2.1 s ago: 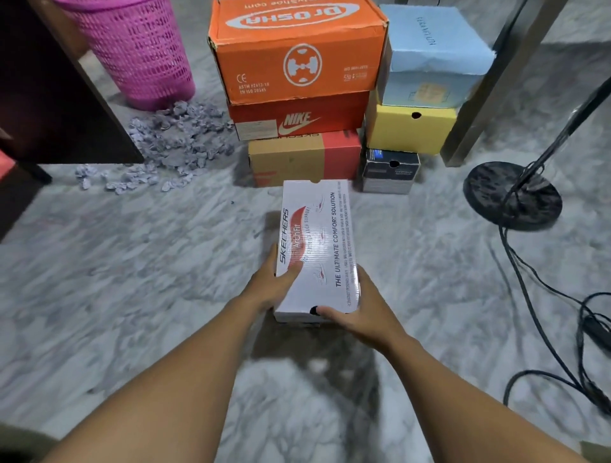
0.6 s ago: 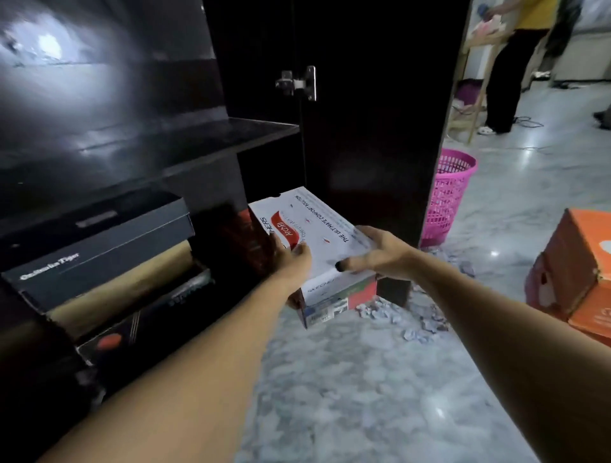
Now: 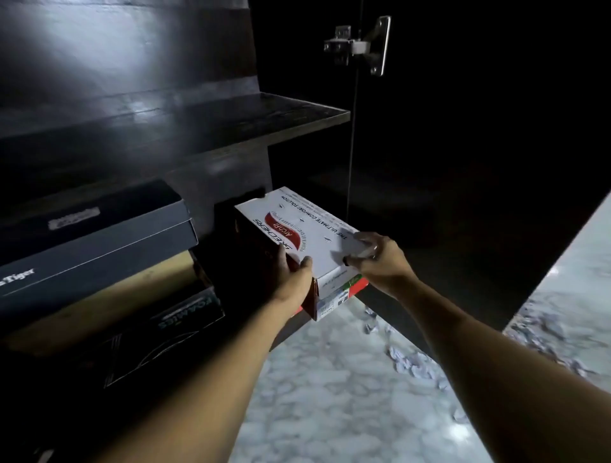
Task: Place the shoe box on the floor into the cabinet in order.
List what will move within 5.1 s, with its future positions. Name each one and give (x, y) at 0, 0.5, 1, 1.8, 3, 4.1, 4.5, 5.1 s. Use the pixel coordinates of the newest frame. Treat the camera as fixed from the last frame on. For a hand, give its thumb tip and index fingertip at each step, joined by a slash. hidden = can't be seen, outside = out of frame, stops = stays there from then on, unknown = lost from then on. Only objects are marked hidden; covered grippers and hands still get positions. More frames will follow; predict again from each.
white Skechers shoe box: (301, 243) (302, 223) (293, 211) (316, 252) hidden hidden hidden hidden
left hand: (309, 257)/(282, 241) (308, 248)/(283, 231) (297, 231)/(275, 220) (531, 389)/(534, 388) outside outside outside outside
right hand: (346, 259)/(355, 237) (336, 254)/(343, 246) (321, 245)/(326, 236) outside/(604, 434) outside unknown

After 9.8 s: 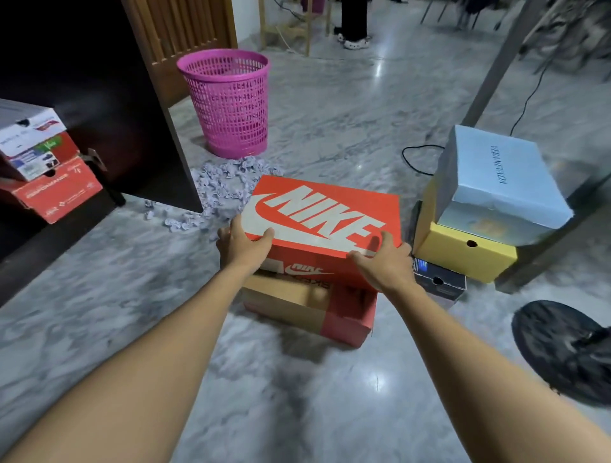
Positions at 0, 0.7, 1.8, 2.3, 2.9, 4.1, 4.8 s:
red Nike shoe box: (320, 224) (302, 255) outside hidden hidden hidden hidden
left hand: (269, 228)/(245, 217) (236, 270)/(221, 258) outside unknown
right hand: (351, 251)/(382, 235) (349, 283)/(386, 251) (30, 66)/(116, 18) outside outside outside outside

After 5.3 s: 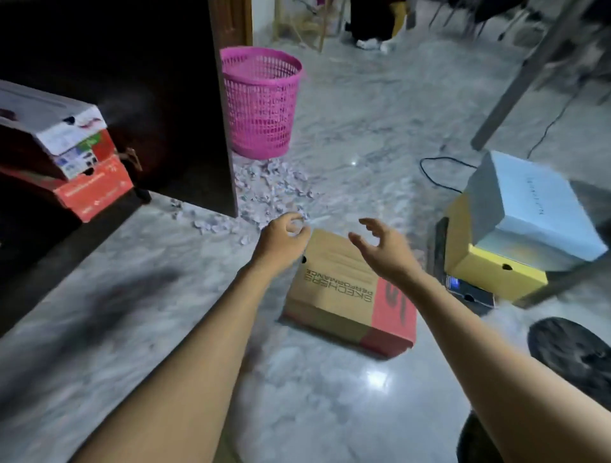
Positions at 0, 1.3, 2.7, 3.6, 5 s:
tan and red Skechers shoe box: (351, 294) (361, 309) (156, 75) hidden hidden
left hand: (309, 225)/(301, 214) (320, 323)/(287, 295) (42, 110)/outside unknown
right hand: (349, 235)/(358, 223) (381, 347)/(403, 308) (246, 120)/(295, 37) unknown

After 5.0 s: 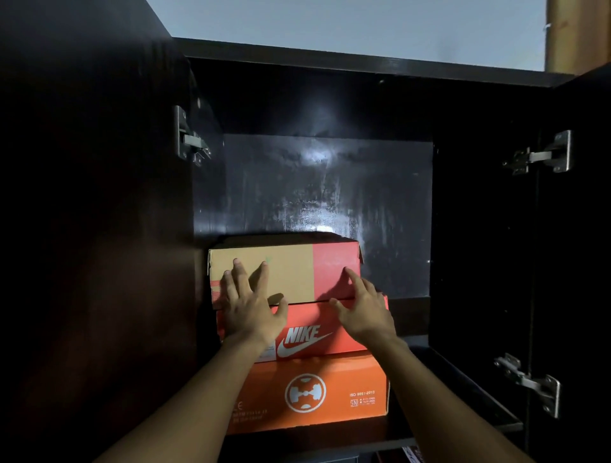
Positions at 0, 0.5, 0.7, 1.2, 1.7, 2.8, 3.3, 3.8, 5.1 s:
left hand: (284, 297)/(263, 258) (347, 314)/(339, 307) (402, 389)/(394, 373) unknown
right hand: (332, 297)/(349, 266) (383, 329)/(396, 310) (462, 423)/(473, 391) unknown

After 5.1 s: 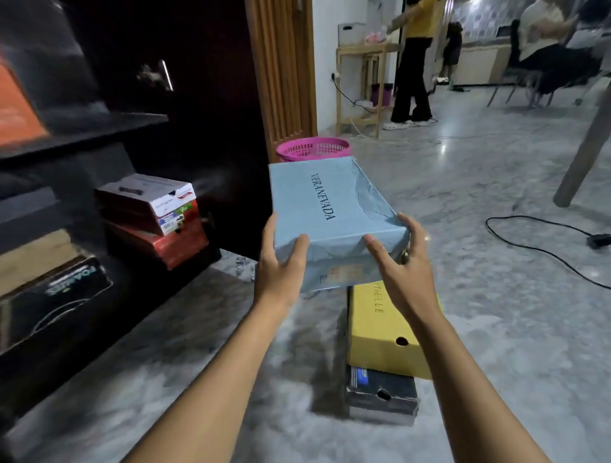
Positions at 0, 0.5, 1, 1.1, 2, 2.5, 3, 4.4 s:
light blue shoe box: (334, 218) (116, 69) outside outside (76, 38) (66, 52) (40, 32) hidden
yellow shoe box: (390, 329) (390, 329) (390, 329) hidden hidden hidden hidden (392, 288)
left hand: (307, 233)/(281, 210) (93, 107)/(62, 84) (16, 1)/outside (33, 15)/(2, 7) (76, 74)/(61, 76) (61, 78)/(44, 82) (101, 89)/(104, 93) (366, 329)/(350, 304)
right hand: (369, 236)/(394, 214) (199, 109)/(225, 92) (121, 7)/(176, 22) (129, 24)/(175, 27) (119, 85)/(133, 75) (104, 86)/(121, 80) (143, 97)/(158, 97) (392, 344)/(430, 321)

